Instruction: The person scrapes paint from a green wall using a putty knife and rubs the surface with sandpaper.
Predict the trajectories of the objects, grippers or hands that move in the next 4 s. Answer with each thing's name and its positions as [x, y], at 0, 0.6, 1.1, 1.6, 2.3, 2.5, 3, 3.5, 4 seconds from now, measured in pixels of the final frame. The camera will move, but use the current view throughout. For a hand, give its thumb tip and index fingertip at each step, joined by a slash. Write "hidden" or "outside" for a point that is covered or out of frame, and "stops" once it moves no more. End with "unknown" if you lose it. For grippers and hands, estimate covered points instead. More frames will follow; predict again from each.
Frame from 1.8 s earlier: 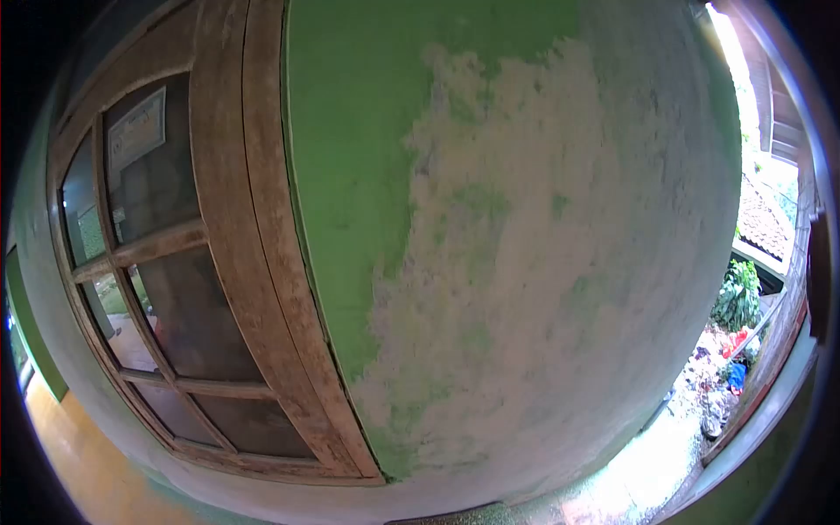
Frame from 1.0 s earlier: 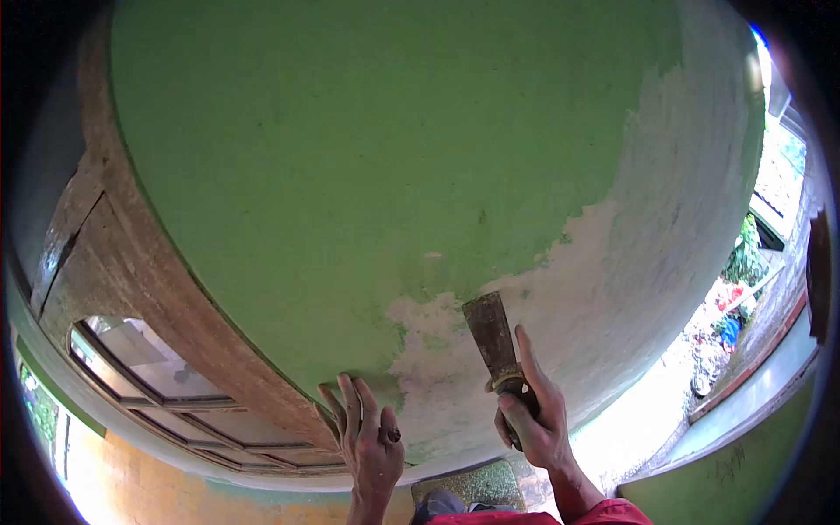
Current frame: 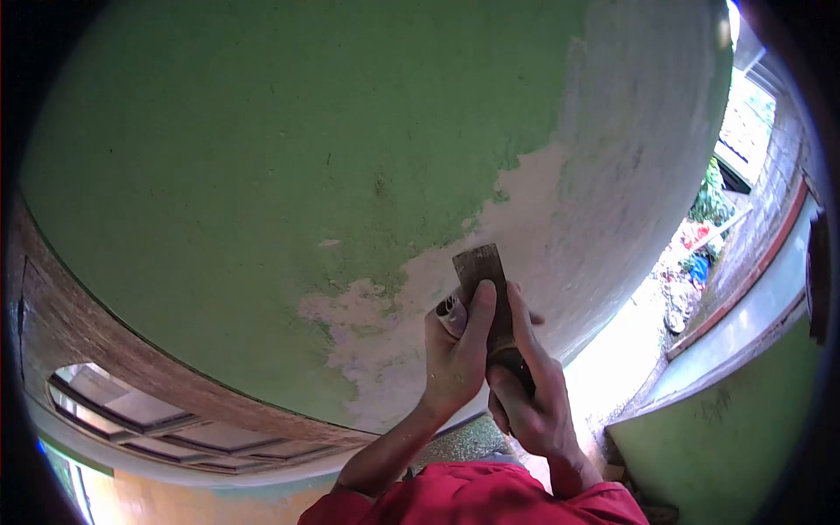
putty knife with dark handle: [499, 331] [509, 320] [511, 313] [514, 317] [517, 310] [511, 305] stops
rolled piece of sandpaper: [453, 316] [464, 307] [463, 298] [462, 300] [458, 295] [455, 294] [453, 287] stops
left hand: [490, 285]/[515, 284] [486, 258]/[515, 269] [488, 245]/[519, 267] [484, 253]/[516, 270] [483, 248]/[518, 265] [480, 247]/[508, 260] [479, 236]/[510, 253] stops
right hand: [508, 376]/[516, 288] [518, 369]/[513, 282] [523, 357]/[521, 265] [525, 363]/[511, 279] [536, 363]/[515, 272] [525, 353]/[504, 265] stops

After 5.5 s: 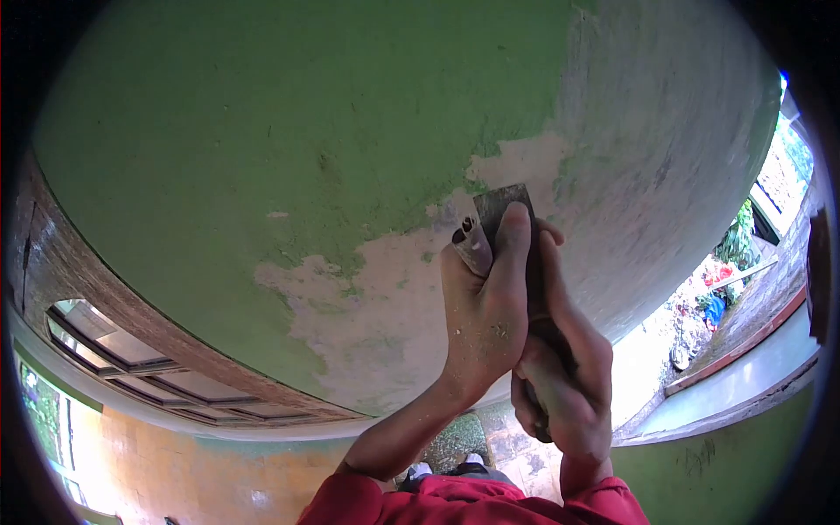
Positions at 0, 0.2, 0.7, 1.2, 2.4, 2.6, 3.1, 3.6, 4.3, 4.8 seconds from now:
putty knife with dark handle: [534, 294] [531, 289] [535, 294] [529, 299] [515, 301] [566, 288] [528, 302] [537, 304] [526, 308] [530, 299]
rolled piece of sandpaper: [474, 247] [473, 239] [479, 245] [467, 255] [451, 264] [476, 308] [474, 249] [470, 249] [465, 258] [504, 368]
left hand: [513, 207]/[550, 245] [518, 205]/[547, 236] [520, 202]/[550, 233] [509, 214]/[545, 245] [480, 231]/[513, 244] [516, 273]/[521, 238] [514, 213]/[545, 239] [512, 208]/[546, 242] [498, 201]/[536, 239] [517, 311]/[514, 246]
right hand: [540, 358]/[541, 249] [535, 348]/[539, 244] [535, 353]/[540, 252] [529, 360]/[531, 255] [530, 363]/[528, 250] [566, 329]/[585, 244] [522, 372]/[534, 277] [538, 373]/[524, 283] [528, 343]/[512, 256] [534, 363]/[542, 272]

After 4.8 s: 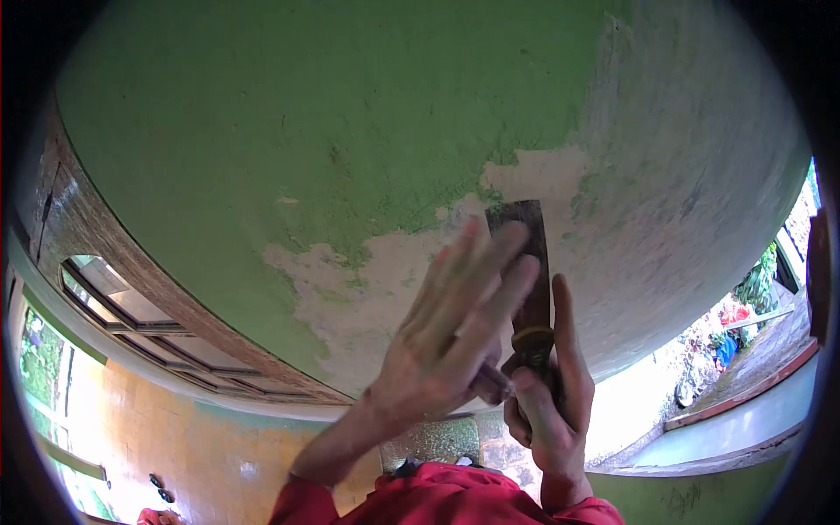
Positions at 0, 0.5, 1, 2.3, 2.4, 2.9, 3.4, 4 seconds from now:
rolled piece of sandpaper: [492, 382] [515, 361] [526, 361] [530, 342] [523, 358] [531, 351] [530, 342] [538, 346]
left hand: [516, 326]/[521, 259] [519, 308]/[560, 262] [528, 297]/[561, 247] [524, 303]/[555, 234] [519, 313]/[553, 240] [519, 295]/[563, 228] [508, 295]/[546, 208] [514, 305]/[543, 218]
right hand: [527, 381]/[550, 289] [532, 378]/[560, 287] [532, 373]/[552, 285] [526, 362]/[550, 273] [524, 364]/[555, 277] [532, 368]/[549, 270] [529, 364]/[539, 262] [537, 370]/[536, 268]

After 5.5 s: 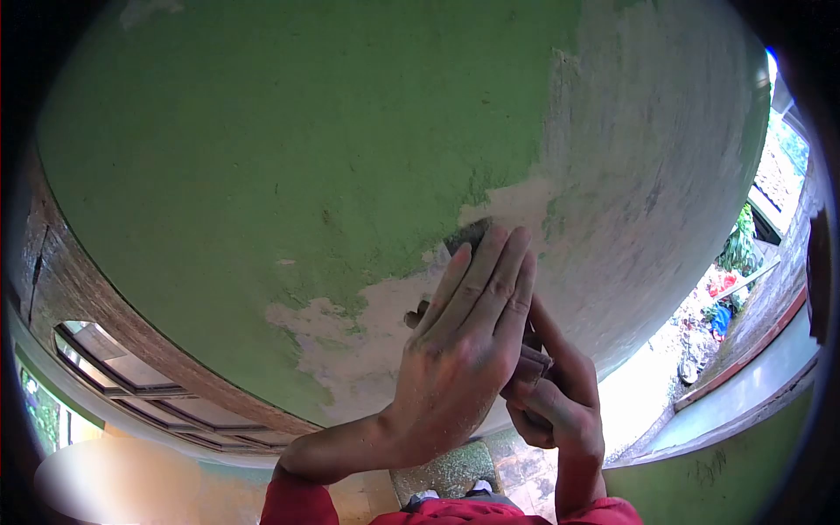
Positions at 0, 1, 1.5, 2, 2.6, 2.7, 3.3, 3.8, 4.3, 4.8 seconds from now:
putty knife with dark handle: [530, 336] [533, 419] [577, 326] [587, 323] [584, 321] [586, 321] [591, 320] [588, 305] [593, 314] [593, 312]
rolled piece of sandpaper: [526, 365] [459, 451] [536, 313] [540, 298] [543, 298] [543, 298] [549, 297] [544, 283] [552, 292] [547, 289]
left hand: [504, 333]/[531, 245] [473, 442]/[490, 384] [575, 283]/[585, 265] [570, 261]/[600, 285] [570, 261]/[597, 287] [573, 260]/[598, 285] [576, 258]/[603, 291] [576, 248]/[600, 284] [580, 251]/[606, 285] [582, 254]/[608, 287]
right hand: [526, 377]/[518, 285] [541, 438]/[528, 394] [582, 371]/[583, 302] [593, 370]/[588, 301] [585, 374]/[589, 298] [589, 377]/[589, 300] [592, 373]/[592, 297] [590, 368]/[594, 290] [595, 363]/[597, 287] [594, 367]/[603, 287]

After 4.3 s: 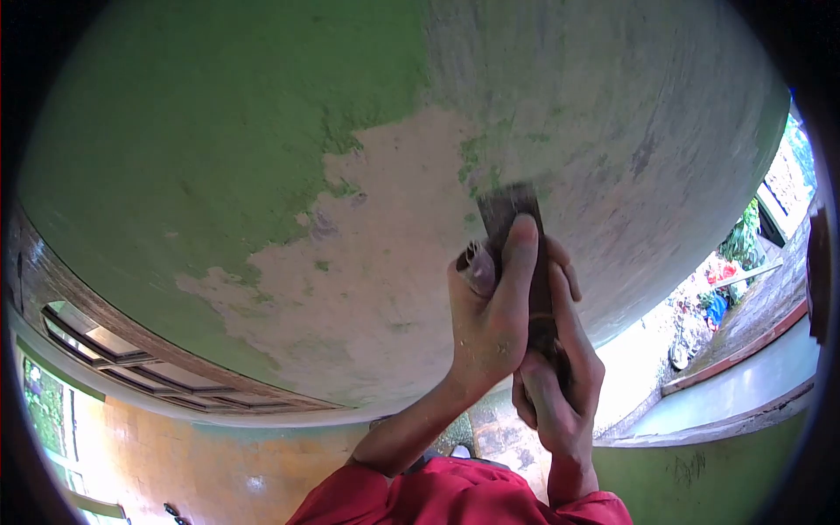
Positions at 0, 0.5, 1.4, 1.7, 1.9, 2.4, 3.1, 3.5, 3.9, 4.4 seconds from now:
putty knife with dark handle: [538, 301] [533, 299] [518, 304] [512, 303] [518, 303] [510, 306] [506, 296] [496, 303] [489, 308] [489, 304]
rolled piece of sandpaper: [478, 268] [468, 264] [455, 260] [455, 255] [458, 257] [447, 265] [431, 259] [419, 270] [418, 276] [412, 272]
left hand: [519, 217]/[558, 266] [517, 221]/[560, 269] [504, 206]/[538, 261] [499, 211]/[534, 260] [504, 213]/[537, 260] [497, 215]/[531, 263] [483, 209]/[520, 248] [471, 216]/[509, 254] [471, 225]/[505, 259] [466, 219]/[503, 254]
right hand: [538, 362]/[552, 265] [534, 369]/[553, 267] [512, 361]/[538, 259] [506, 366]/[527, 268] [510, 359]/[535, 263] [509, 368]/[526, 273] [510, 369]/[517, 264] [503, 371]/[500, 275] [495, 367]/[499, 269] [500, 366]/[497, 267]

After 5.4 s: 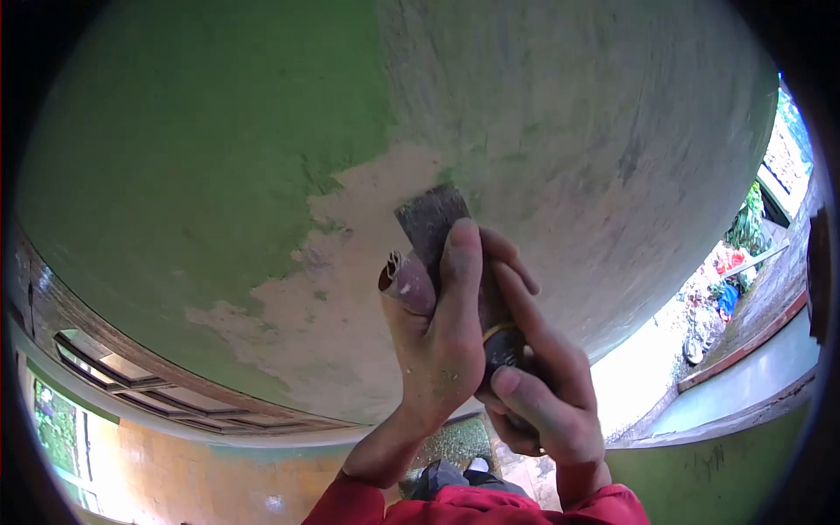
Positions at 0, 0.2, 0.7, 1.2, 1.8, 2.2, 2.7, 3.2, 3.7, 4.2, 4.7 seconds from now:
putty knife with dark handle: [492, 310] [488, 300] [509, 322] [510, 318] [506, 306] [483, 314] [484, 315] [542, 321] [554, 311] [502, 345] [493, 348]
rolled piece of sandpaper: [409, 283] [403, 278] [437, 302] [439, 297] [428, 285] [403, 289] [408, 289] [490, 291] [499, 278] [446, 322] [434, 321]
left hand: [459, 224]/[502, 256] [445, 217]/[499, 255] [481, 249]/[515, 279] [482, 250]/[526, 286] [479, 223]/[518, 253] [456, 229]/[496, 263] [458, 237]/[501, 275] [533, 249]/[558, 294] [550, 233]/[566, 279] [484, 275]/[517, 311] [479, 270]/[512, 304]
right hand: [508, 377]/[497, 279] [504, 376]/[494, 280] [517, 379]/[509, 298] [521, 379]/[507, 293] [522, 366]/[515, 276] [497, 377]/[486, 279] [493, 380]/[492, 291] [549, 364]/[542, 296] [562, 354]/[551, 281] [509, 384]/[509, 308] [497, 398]/[502, 323]

